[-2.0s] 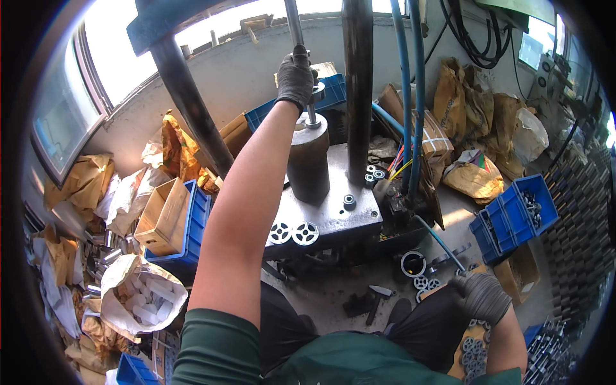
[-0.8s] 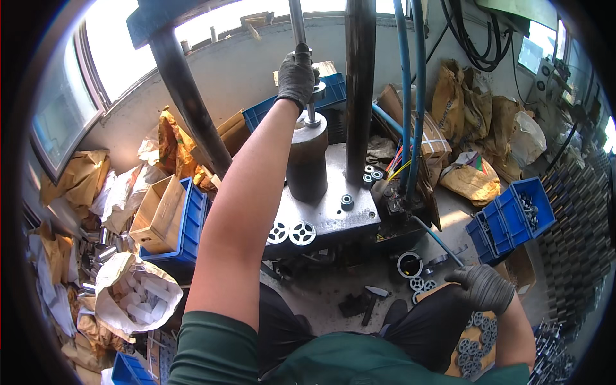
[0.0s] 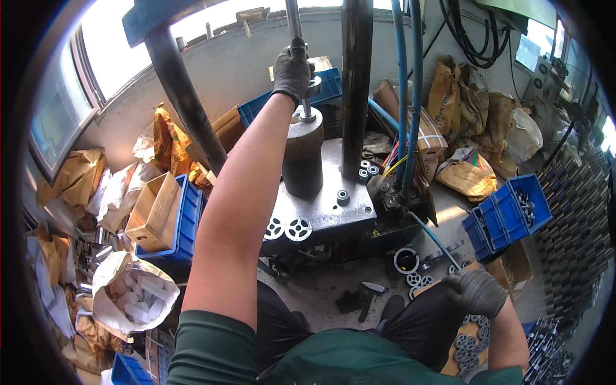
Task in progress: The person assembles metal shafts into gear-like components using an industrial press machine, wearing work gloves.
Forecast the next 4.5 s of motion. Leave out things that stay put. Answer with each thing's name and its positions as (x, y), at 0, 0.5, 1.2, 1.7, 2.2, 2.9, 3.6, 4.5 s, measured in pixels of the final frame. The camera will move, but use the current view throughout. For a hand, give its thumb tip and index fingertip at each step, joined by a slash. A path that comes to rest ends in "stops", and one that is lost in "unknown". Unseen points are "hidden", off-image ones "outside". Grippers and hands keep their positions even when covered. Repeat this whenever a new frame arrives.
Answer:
steel shaft with fitted gear and collar: (305, 85) (305, 85) (303, 85) (301, 85) (359, 255) (371, 275) (405, 263) outside
steel sleeve tube: (293, 19) (293, 20) (292, 22) (284, 19) (327, 177) (335, 200) stops
blue press lever with ball knob: (437, 241) (437, 241) (438, 232) (439, 186) (442, 209) (447, 232) stops
left hand: (297, 37)/(306, 54) (299, 38)/(306, 54) (296, 38)/(305, 55) (293, 40)/(301, 58) (334, 199)/(350, 213) (367, 237)/(370, 251) (362, 252)/(364, 250) (334, 291)/(336, 291)
right hand: (451, 291)/(447, 281) (452, 292)/(446, 280) (462, 256)/(459, 243) (457, 129)/(456, 125) (478, 175)/(477, 170) (450, 259)/(466, 244) (425, 291)/(400, 285) outside

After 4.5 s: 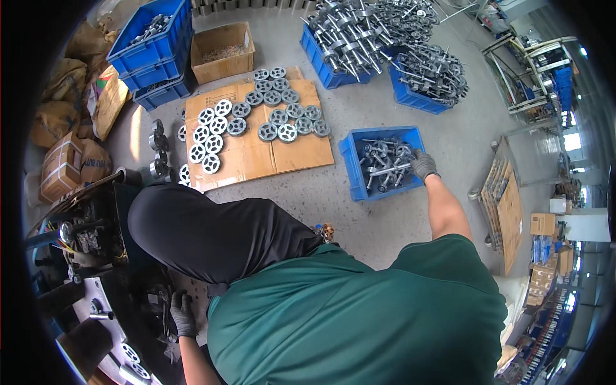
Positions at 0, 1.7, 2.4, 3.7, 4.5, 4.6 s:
left hand: (186, 296)/(187, 292) (290, 352)/(290, 351) (372, 343)/(375, 344) (349, 349)/(348, 348) (280, 332)/(280, 335) (281, 332)/(281, 334)
right hand: (409, 159)/(414, 153) (170, 104)/(164, 106) (145, 200)/(146, 200) (138, 187)/(139, 186) (140, 165)/(141, 162) (139, 166)/(141, 163)

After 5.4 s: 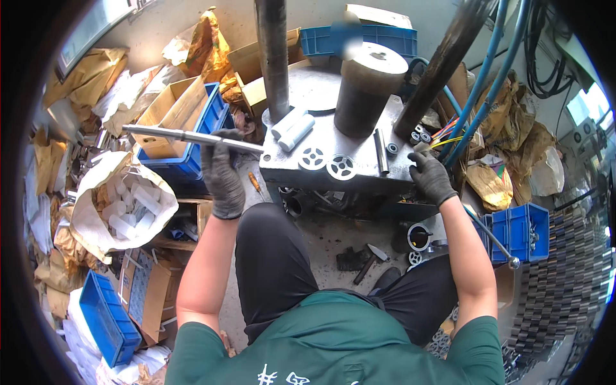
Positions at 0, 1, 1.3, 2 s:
bare stepped steel shaft: (195, 138) (358, 124) (344, 114) (368, 129)
small ball bearing: (417, 154) (411, 115) (402, 85) (368, 115)
left hand: (225, 143)/(228, 136) (355, 149)/(349, 144) (354, 146)/(350, 141) (361, 157)/(357, 140)
right hand: (413, 169)/(411, 159) (407, 126)/(410, 118) (400, 95)/(409, 76) (359, 115)/(364, 97)

